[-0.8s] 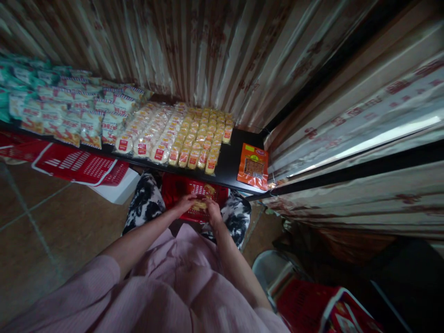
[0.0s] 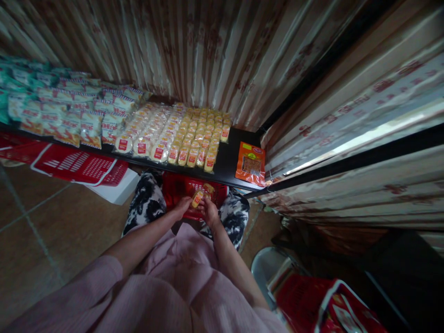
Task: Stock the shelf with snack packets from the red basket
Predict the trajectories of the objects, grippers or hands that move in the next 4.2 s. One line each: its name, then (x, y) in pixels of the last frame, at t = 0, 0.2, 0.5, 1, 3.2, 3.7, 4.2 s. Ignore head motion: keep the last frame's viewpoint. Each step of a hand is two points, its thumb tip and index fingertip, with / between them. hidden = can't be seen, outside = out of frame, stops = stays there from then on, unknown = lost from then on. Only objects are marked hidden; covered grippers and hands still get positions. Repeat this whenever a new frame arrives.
small yellow snack packet with red label: (198, 198) (196, 198) (194, 199) (193, 198) (195, 205) (198, 200) (216, 192)
left hand: (193, 201)/(195, 202) (192, 200)/(194, 201) (188, 200)/(192, 200) (190, 200)/(194, 199) (191, 208)/(193, 211) (195, 205)/(194, 208) (212, 199)/(212, 193)
right hand: (205, 196)/(201, 199) (201, 198)/(200, 199) (198, 201)/(198, 198) (201, 200)/(200, 197) (195, 215)/(195, 211) (197, 210)/(198, 207) (216, 200)/(215, 196)

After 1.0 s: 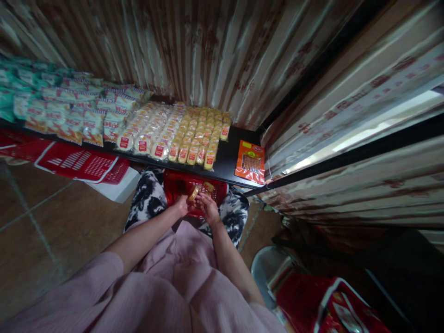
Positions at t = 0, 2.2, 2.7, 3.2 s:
small yellow snack packet with red label: (193, 195) (196, 202) (198, 197) (216, 189)
left hand: (190, 198)/(194, 197) (192, 205)/(193, 208) (195, 202)/(194, 205) (211, 195)/(211, 189)
right hand: (201, 197)/(200, 195) (195, 211)/(195, 207) (197, 206)/(198, 204) (215, 196)/(215, 192)

